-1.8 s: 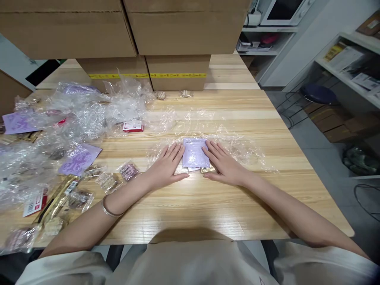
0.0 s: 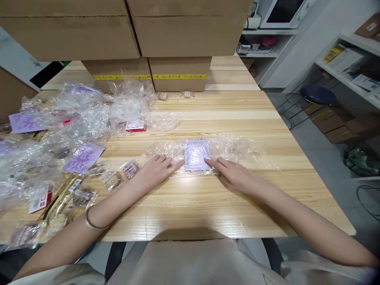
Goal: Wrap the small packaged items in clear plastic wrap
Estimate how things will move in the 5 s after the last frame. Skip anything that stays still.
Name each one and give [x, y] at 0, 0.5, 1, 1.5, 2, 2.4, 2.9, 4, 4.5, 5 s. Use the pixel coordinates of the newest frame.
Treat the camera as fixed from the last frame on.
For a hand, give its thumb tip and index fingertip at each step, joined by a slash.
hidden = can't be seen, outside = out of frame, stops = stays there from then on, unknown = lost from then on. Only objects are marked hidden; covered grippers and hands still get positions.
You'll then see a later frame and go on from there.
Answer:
stack of packets with purple top: [197, 154] [197, 154] [197, 154] [197, 154] [196, 149] [198, 150] [194, 149] [193, 151] [193, 152] [184, 149]
clear plastic wrap sheet: [203, 153] [202, 155] [200, 154] [215, 152] [223, 150] [221, 147] [218, 147] [188, 147] [189, 150] [184, 147]
left hand: [166, 168]/[181, 163] [192, 170]/[186, 148] [154, 170]/[166, 154] [189, 157]/[201, 139] [212, 159]/[208, 146] [214, 168]/[215, 154] [211, 170]/[209, 154] [180, 167]/[173, 173] [190, 168]/[183, 151] [182, 153]/[174, 141]
right hand: [222, 173]/[205, 160] [213, 154]/[209, 139] [209, 161]/[205, 143] [199, 171]/[192, 158] [226, 192]/[226, 176] [224, 163]/[232, 153] [221, 165]/[229, 155] [182, 166]/[182, 147] [200, 156]/[197, 138] [187, 153]/[189, 146]

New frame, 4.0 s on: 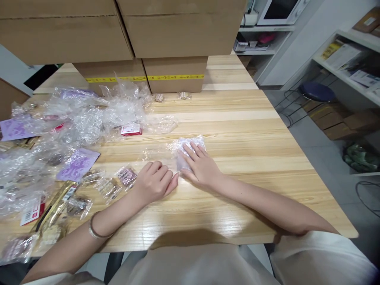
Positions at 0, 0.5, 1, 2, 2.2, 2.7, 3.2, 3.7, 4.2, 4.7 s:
stack of packets with purple top: [190, 155] [190, 156] [180, 155] [212, 84] [209, 84] stops
clear plastic wrap sheet: [184, 154] [184, 156] [179, 154] [212, 83] [209, 83] stops
red and white sachets: [131, 130] [131, 130] [131, 130] [131, 130] [131, 130] [131, 130] [131, 130] [131, 130] [179, 146] [174, 145]
clear plastic wrap sheet: [154, 124] [154, 124] [154, 124] [154, 124] [154, 124] [154, 124] [163, 136] [184, 152] [197, 153] [196, 154]
left hand: [178, 172]/[171, 179] [188, 172]/[180, 154] [180, 157]/[172, 144] [172, 153]/[173, 150] [171, 153]/[174, 151] [175, 146]/[173, 136] [182, 159]/[192, 151] [191, 178]/[198, 185] [182, 151]/[173, 137] [179, 152]/[172, 145]
right hand: [180, 170]/[179, 150] [198, 160]/[195, 141] [185, 158]/[186, 149] [218, 83]/[217, 83] [214, 85]/[218, 83] [200, 135]/[204, 122] [200, 140]/[195, 129] [189, 150]/[191, 148] [205, 141]/[206, 139] [212, 138]/[212, 140]

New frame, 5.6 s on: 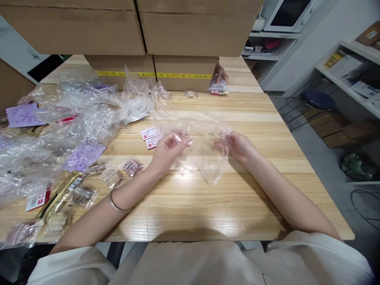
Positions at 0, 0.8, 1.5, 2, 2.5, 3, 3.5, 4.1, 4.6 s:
red and white sachets: [153, 137] [158, 143] [160, 149] [163, 148] [159, 133] [221, 140] [215, 159] [193, 147] [193, 147]
clear plastic wrap sheet: [199, 146] [220, 149] [221, 152] [221, 152] [214, 150] [208, 156] [208, 156] [200, 155] [196, 154]
left hand: [191, 142]/[187, 146] [158, 156]/[161, 134] [161, 158]/[158, 146] [164, 156]/[161, 145] [166, 139]/[156, 140] [198, 175]/[200, 159] [184, 170]/[183, 171] [188, 174]/[190, 173] [187, 184]/[185, 183]
right hand: [223, 135]/[223, 134] [199, 170]/[195, 148] [193, 172]/[190, 154] [190, 175]/[190, 155] [189, 155]/[184, 144] [216, 133]/[210, 138] [208, 158]/[201, 156] [188, 131]/[188, 122] [193, 118]/[192, 115]

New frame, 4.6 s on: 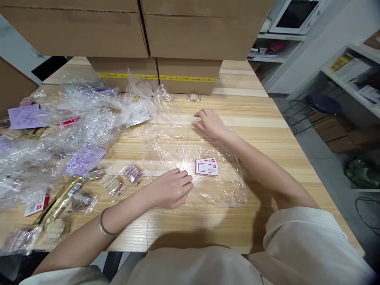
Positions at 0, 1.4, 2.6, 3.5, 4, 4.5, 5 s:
red and white sachets: [207, 167] [207, 167] [207, 167] [207, 167] [202, 155] [198, 154] [194, 153]
clear plastic wrap sheet: [198, 160] [196, 162] [198, 165] [215, 166] [211, 169] [195, 157] [193, 156]
left hand: [188, 193]/[186, 191] [166, 173]/[179, 158] [164, 139]/[156, 139] [207, 166]/[209, 155] [197, 168]/[208, 168] [182, 167]/[196, 153] [178, 187]/[186, 170]
right hand: [196, 123]/[195, 119] [192, 137]/[183, 130] [201, 200]/[186, 178] [241, 152]/[241, 151] [211, 148]/[221, 155] [186, 155]/[179, 157] [207, 176]/[195, 165]

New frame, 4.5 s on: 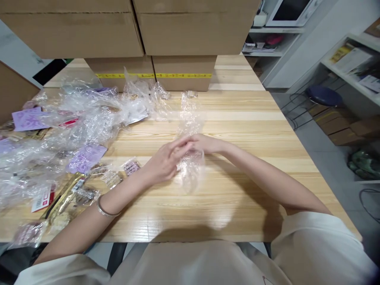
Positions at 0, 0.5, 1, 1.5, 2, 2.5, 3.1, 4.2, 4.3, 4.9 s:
red and white sachets: [194, 148] [191, 147] [193, 148] [195, 146] [194, 145] [197, 142] [197, 143] [220, 88] [224, 87] [213, 83]
clear plastic wrap sheet: [191, 150] [189, 148] [191, 136] [193, 134] [192, 135] [194, 138] [198, 143] [220, 87] [224, 86] [213, 81]
left hand: [179, 160]/[191, 145] [176, 181]/[184, 164] [188, 153]/[187, 152] [190, 143]/[193, 131] [193, 150]/[194, 141] [196, 153]/[196, 139] [192, 144]/[189, 140] [182, 141]/[183, 134] [180, 141]/[181, 134] [176, 135]/[177, 126]
right hand: [183, 149]/[176, 152] [205, 169]/[192, 158] [201, 149]/[204, 158] [200, 143]/[199, 142] [199, 150]/[200, 146] [198, 152]/[197, 140] [201, 138]/[200, 134] [218, 96]/[225, 90] [221, 94]/[227, 91] [216, 92]/[217, 84]

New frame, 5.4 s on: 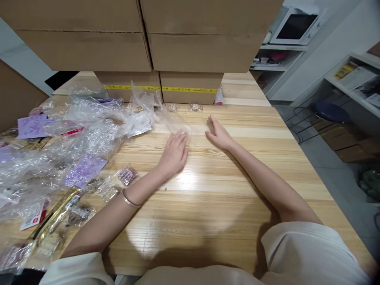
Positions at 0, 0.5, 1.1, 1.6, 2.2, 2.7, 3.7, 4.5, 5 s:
clear plastic wrap sheet: [170, 123] [195, 155] [201, 174] [199, 187] [194, 183] [192, 177] [195, 180] [197, 178] [195, 176]
brown snack in clear packet: hidden [186, 138] [186, 138] [209, 155] [215, 161] [233, 179] [209, 188] [200, 193] [200, 193]
left hand: [187, 148]/[190, 137] [204, 184]/[209, 186] [184, 158]/[178, 137] [191, 146]/[192, 147] [171, 133]/[168, 130] [164, 133]/[163, 118] [179, 154]/[172, 160] [169, 149]/[161, 161] [159, 142]/[156, 152]
right hand: [207, 128]/[210, 114] [197, 156]/[200, 152] [227, 186]/[228, 180] [207, 162]/[210, 145] [212, 169]/[216, 160] [230, 183]/[237, 175] [209, 196]/[211, 183] [192, 167]/[183, 153] [190, 172]/[184, 154]

